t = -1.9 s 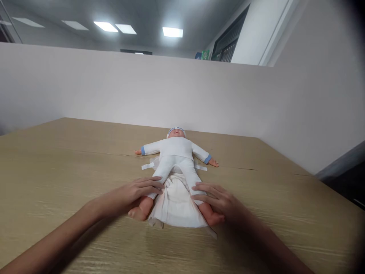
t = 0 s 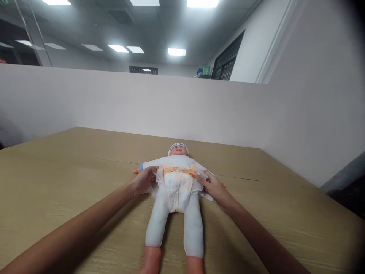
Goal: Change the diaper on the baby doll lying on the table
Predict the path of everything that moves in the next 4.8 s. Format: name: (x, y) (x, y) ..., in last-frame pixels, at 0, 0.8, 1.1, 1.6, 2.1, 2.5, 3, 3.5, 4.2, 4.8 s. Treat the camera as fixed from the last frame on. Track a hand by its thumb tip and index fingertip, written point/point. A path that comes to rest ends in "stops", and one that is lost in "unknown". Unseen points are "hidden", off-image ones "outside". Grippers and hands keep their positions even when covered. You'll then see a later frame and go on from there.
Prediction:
white diaper with orange print: (179, 187) (178, 195) (178, 196) (177, 195) (177, 189) (174, 191) (177, 193) (177, 193) (178, 189) (178, 189)
left hand: (160, 169)/(162, 170) (197, 188)/(196, 178) (197, 191)/(196, 177) (196, 192)/(196, 166) (159, 178)/(160, 172) (151, 187)/(143, 187) (165, 166)/(157, 174) (168, 167)/(164, 173) (174, 209)/(165, 208) (175, 205)/(171, 207)
right hand: (195, 173)/(195, 175) (208, 195)/(214, 199) (210, 185)/(216, 196) (188, 172)/(189, 175) (195, 186)/(188, 174) (168, 173)/(166, 174) (162, 176)/(163, 166) (174, 170)/(169, 161) (185, 208)/(190, 215) (183, 211)/(182, 211)

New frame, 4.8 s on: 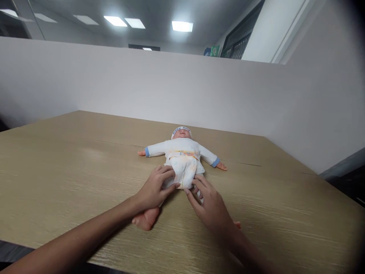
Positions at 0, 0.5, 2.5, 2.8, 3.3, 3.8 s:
baby doll in white outfit: (182, 157) (182, 157) (183, 159) (198, 234) outside outside
white diaper with orange print: (184, 170) (184, 172) (184, 173) (184, 173) (184, 173) outside
left hand: (181, 183)/(177, 185) (178, 181)/(170, 171) (166, 151)/(162, 145) (151, 233)/(153, 201) unknown
right hand: (188, 188)/(188, 189) (193, 182)/(199, 180) (201, 152)/(201, 151) (225, 194)/(215, 177) outside outside

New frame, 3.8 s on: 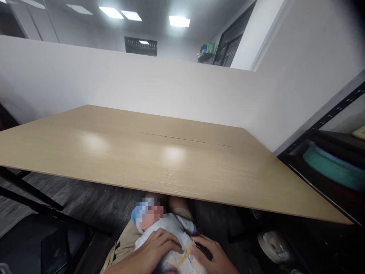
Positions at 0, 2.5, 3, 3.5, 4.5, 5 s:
baby doll in white outfit: (168, 244) (155, 241) (152, 239) (162, 237) (184, 166) (182, 140)
left hand: outside/(183, 259) (201, 268)/(200, 261) unknown
right hand: (191, 247)/(189, 238) (199, 217)/(201, 208) (168, 220)/(163, 213) (186, 211)/(180, 196) (205, 165)/(204, 159) (199, 141)/(199, 136)

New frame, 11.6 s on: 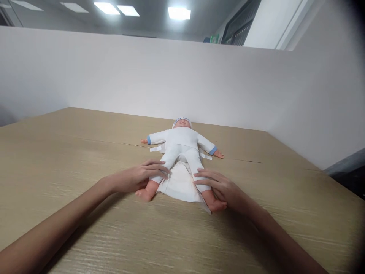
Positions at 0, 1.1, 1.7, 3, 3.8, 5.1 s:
baby doll in white outfit: (182, 145) (181, 156) stops
white diaper with orange print: (181, 181) (184, 147) (183, 167) (182, 172) (183, 168) (179, 170)
left hand: (153, 182)/(169, 181) (176, 132)/(172, 137) (172, 145)/(170, 153) (202, 171)/(199, 155) (157, 157)/(156, 153) (174, 153)/(173, 152)
right hand: (207, 186)/(195, 185) (195, 137)/(192, 140) (196, 153)/(194, 154) (208, 154)/(211, 164) (201, 165)/(195, 155) (169, 159)/(167, 140)

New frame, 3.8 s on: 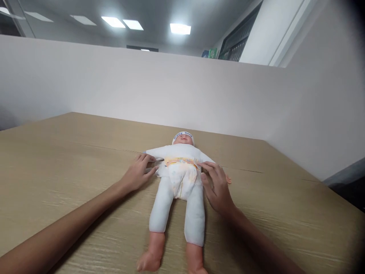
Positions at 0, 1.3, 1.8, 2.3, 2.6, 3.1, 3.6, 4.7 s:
left hand: (157, 165)/(156, 161) (174, 161)/(173, 160) (168, 196)/(175, 195) (179, 195)/(167, 195) (175, 193)/(171, 194) (174, 193)/(170, 192) (174, 192)/(169, 180) (157, 166)/(156, 155)
right hand: (201, 174)/(194, 164) (169, 168)/(167, 149) (184, 212)/(181, 214) (186, 199)/(187, 199) (186, 202)/(183, 196) (183, 202)/(186, 194) (189, 193)/(193, 191) (217, 172)/(219, 163)

